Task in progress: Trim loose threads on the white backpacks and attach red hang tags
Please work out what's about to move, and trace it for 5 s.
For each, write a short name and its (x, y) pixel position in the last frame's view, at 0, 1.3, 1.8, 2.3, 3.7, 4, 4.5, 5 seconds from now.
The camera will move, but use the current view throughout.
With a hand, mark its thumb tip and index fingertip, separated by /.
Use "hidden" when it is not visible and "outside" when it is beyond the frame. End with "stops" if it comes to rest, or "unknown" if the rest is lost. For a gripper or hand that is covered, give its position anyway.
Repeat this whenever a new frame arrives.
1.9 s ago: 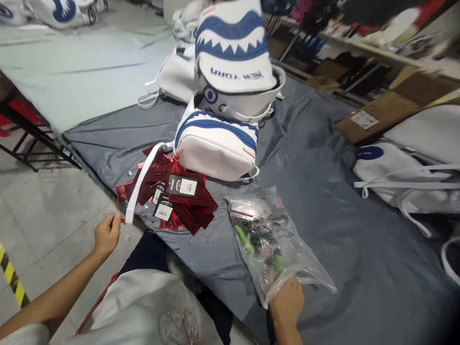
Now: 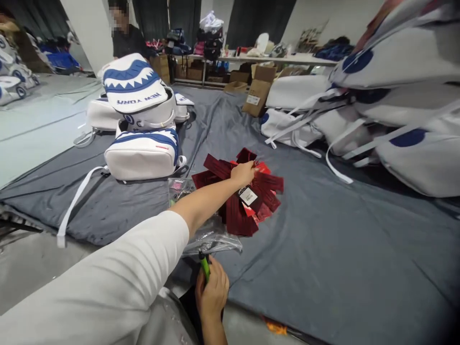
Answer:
green pen-shaped thread trimmer: (205, 267) (98, 296) (75, 252) (115, 254) (49, 282) (30, 318) (55, 321) (84, 305)
red hang tag: hidden (115, 246) (115, 246) (116, 243) (47, 294) (28, 329) (62, 320) (91, 310)
red hang tag: hidden hidden (113, 277) (113, 277) (48, 311) outside outside hidden
left hand: (256, 168)/(253, 167) outside/(7, 319) unknown
right hand: (204, 269)/(206, 261) (86, 302)/(102, 302) (74, 259)/(79, 258) (112, 254)/(121, 251) (32, 297)/(55, 288) outside/(38, 328) outside/(56, 332) (52, 333)/(86, 316)

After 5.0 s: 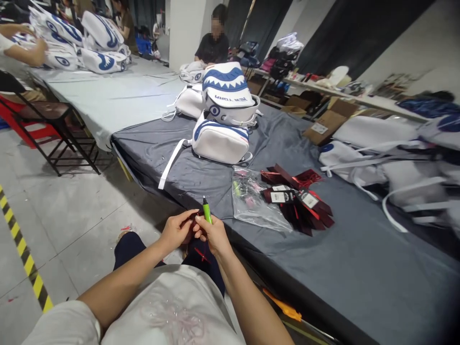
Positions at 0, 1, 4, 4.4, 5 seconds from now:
green pen-shaped thread trimmer: (207, 212) (202, 229) (228, 208) (260, 214) (259, 215)
white backpack with blue shark print: (220, 141) (220, 141) (204, 201) (207, 201) (209, 197)
left hand: (189, 221)/(197, 211) (191, 229)/(187, 235) (228, 235)/(237, 233) (241, 195)/(245, 190) (243, 213)/(239, 203)
right hand: (196, 215)/(199, 220) (193, 234)/(196, 234) (227, 208)/(233, 202) (255, 220)/(270, 213) (248, 220)/(248, 210)

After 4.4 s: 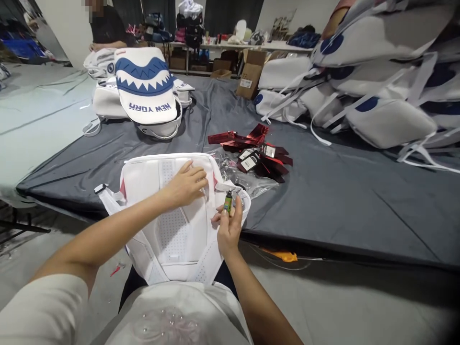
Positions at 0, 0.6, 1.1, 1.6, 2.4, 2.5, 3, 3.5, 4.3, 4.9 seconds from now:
green pen-shaped thread trimmer: (228, 202) (228, 203) (222, 217) (224, 220) (225, 216) (225, 215) (228, 215) (225, 212) (227, 210) (228, 208)
white backpack with blue shark print: (172, 217) (174, 210) (176, 210) (176, 210) (172, 200) (170, 199) (169, 200) (168, 200) (168, 198) (166, 196)
left hand: (203, 191)/(205, 183) (214, 208)/(206, 198) (204, 198)/(201, 185) (207, 205)/(200, 198) (204, 207)/(203, 198) (203, 208)/(202, 201) (201, 207)/(197, 207) stops
right hand: (226, 212)/(236, 196) (221, 214)/(217, 204) (214, 220)/(221, 209) (214, 218)/(221, 214) (215, 213)/(216, 208) (210, 210)/(214, 209) (211, 206)/(212, 207) (209, 203)/(210, 206) stops

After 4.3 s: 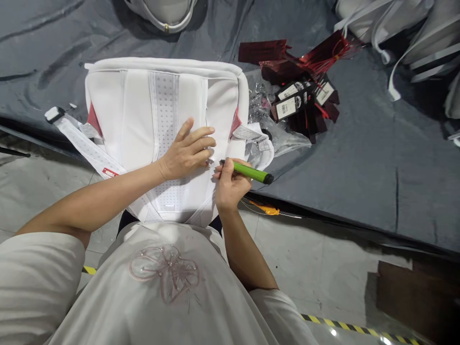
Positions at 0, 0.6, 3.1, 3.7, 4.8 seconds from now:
green pen-shaped thread trimmer: (248, 172) (250, 169) (240, 174) (216, 140) (217, 149)
white backpack with blue shark print: (167, 142) (164, 138) (201, 181) (210, 190) (206, 186)
left hand: (210, 161)/(208, 156) (211, 163)/(209, 157) (201, 146)/(224, 96) (197, 146)/(216, 94) (192, 142)/(199, 94)
right hand: (228, 157)/(226, 161) (228, 156)/(227, 161) (216, 151)/(219, 127) (218, 147)/(219, 109) (209, 156)/(203, 149)

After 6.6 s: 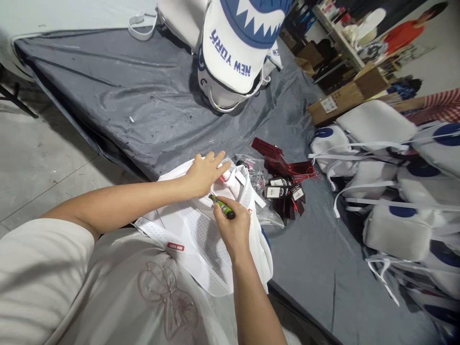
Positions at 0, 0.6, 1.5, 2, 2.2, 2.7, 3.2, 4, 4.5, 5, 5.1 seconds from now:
green pen-shaped thread trimmer: (224, 207) (224, 207) (212, 203) (201, 208) (195, 209) (198, 198) (199, 197) (199, 197) (201, 198) (200, 199) (197, 198)
white backpack with blue shark print: (208, 230) (210, 230) (214, 236) (222, 238) (222, 238) (220, 235) (218, 233) stops
left hand: (211, 185)/(230, 161) (209, 186)/(229, 162) (194, 182)/(224, 161) (188, 179)/(212, 145) (189, 180)/(211, 144) (187, 178)/(202, 140) (187, 178)/(201, 142) (187, 177)/(202, 144) stops
right hand: (217, 204)/(214, 198) (217, 204)/(213, 198) (208, 202)/(204, 193) (196, 206)/(193, 197) (191, 207)/(188, 197) (192, 197)/(190, 189) stops

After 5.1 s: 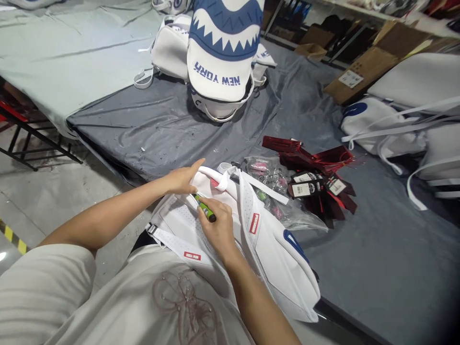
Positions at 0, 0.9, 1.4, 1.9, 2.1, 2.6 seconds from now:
green pen-shaped thread trimmer: (205, 208) (203, 207) hidden hidden hidden (335, 237)
white backpack with blue shark print: (236, 241) (226, 240) (222, 239) (216, 233) stops
left hand: (196, 191)/(204, 159) (194, 191)/(201, 161) (188, 195)/(190, 164) (179, 189)/(178, 159) (181, 190)/(178, 161) (183, 191)/(181, 160)
right hand: (203, 207)/(199, 199) (198, 208)/(195, 201) (309, 234)/(302, 226) (285, 218)/(280, 213) (285, 219)/(281, 215) (326, 233)/(318, 230)

